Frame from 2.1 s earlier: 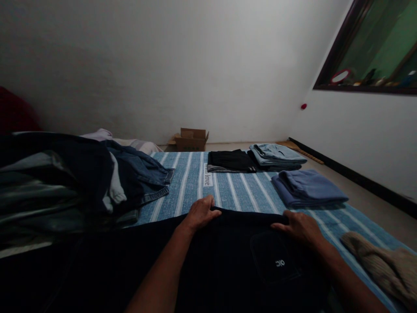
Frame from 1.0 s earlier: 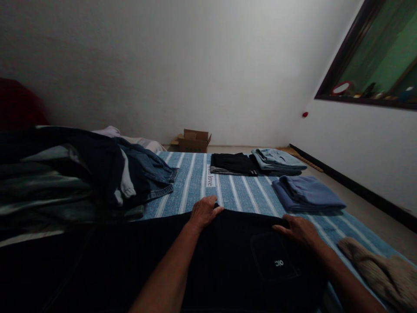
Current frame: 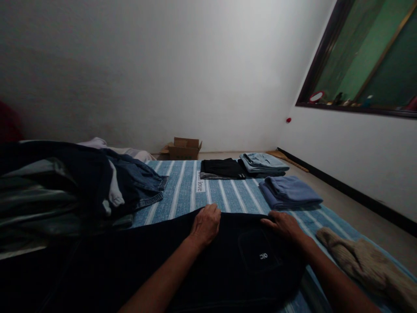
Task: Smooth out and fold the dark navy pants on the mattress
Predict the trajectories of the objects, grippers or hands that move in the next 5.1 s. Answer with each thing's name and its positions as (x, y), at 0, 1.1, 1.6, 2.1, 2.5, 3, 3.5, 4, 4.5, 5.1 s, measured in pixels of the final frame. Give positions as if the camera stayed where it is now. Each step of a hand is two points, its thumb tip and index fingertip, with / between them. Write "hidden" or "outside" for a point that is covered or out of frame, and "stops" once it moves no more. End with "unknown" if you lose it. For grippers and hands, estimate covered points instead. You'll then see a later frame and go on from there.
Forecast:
dark navy pants: (189, 268) (197, 243) (198, 237) (198, 238) (197, 235) (196, 234) (198, 234) (198, 235) stops
left hand: (217, 216)/(220, 218) (281, 245)/(278, 224) (287, 254)/(276, 227) stops
right hand: (264, 219)/(271, 221) (296, 216)/(293, 221) (290, 217)/(288, 220) (298, 219)/(295, 224) (297, 224)/(294, 227) (296, 226)/(295, 229) (295, 226)/(294, 233) (294, 228)/(290, 224) stops

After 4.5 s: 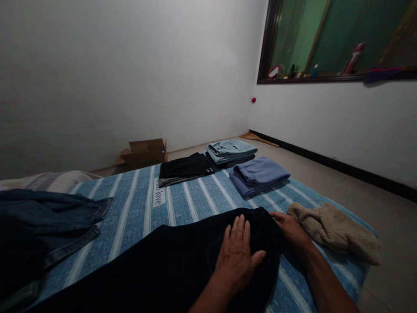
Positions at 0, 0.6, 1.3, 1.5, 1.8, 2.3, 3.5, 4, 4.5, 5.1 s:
right hand: (266, 222)/(261, 216) (266, 223)/(262, 215) (263, 224)/(258, 216) (263, 224)/(258, 215) (265, 223)/(258, 214) (263, 225)/(257, 213) (260, 222)/(257, 217) (262, 220)/(258, 219) (264, 222)/(260, 218) (273, 213)/(269, 212)

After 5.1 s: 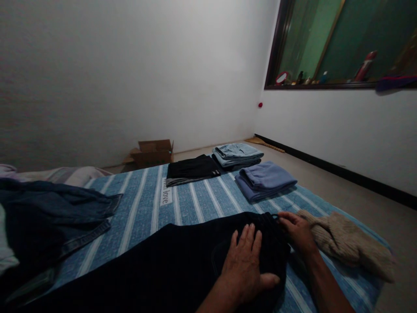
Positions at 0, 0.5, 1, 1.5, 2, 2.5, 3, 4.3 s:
dark navy pants: (158, 277) outside stops
left hand: (281, 282)/(261, 234) (282, 280)/(266, 231) (281, 283)/(260, 233) (281, 311)/(247, 250) outside/(247, 264) (255, 305)/(247, 262) outside/(194, 285) (153, 302)/(128, 277)
right hand: (279, 218)/(276, 217) (259, 237)/(249, 225) (258, 237)/(252, 222) (258, 244)/(255, 227) (258, 248)/(253, 230) (252, 255)/(242, 245) (253, 259)/(239, 251) (255, 260)/(240, 254)

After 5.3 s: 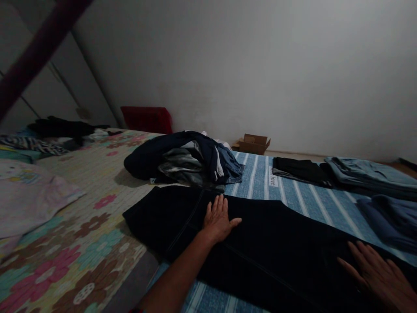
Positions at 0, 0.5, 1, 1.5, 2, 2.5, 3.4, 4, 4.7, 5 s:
right hand: (362, 284)/(339, 262) (357, 273)/(340, 256) (340, 257)/(344, 241) (335, 248)/(344, 233) unknown

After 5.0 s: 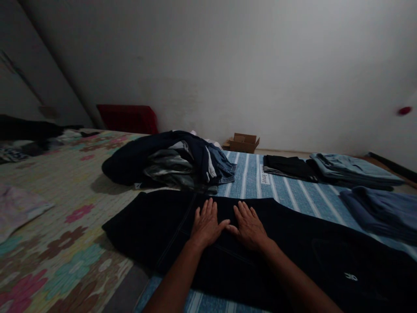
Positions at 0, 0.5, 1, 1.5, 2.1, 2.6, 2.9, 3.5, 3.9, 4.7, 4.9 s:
right hand: (226, 225)/(234, 207) (223, 227)/(233, 207) (216, 228)/(225, 209) (205, 237)/(215, 214) stops

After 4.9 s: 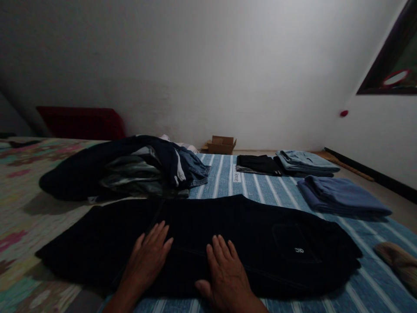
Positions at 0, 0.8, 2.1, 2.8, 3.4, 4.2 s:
left hand: (166, 245)/(170, 231) (167, 245)/(170, 231) (169, 247)/(170, 233) (212, 224)/(209, 210) (218, 223)/(209, 208) (211, 231)/(201, 214)

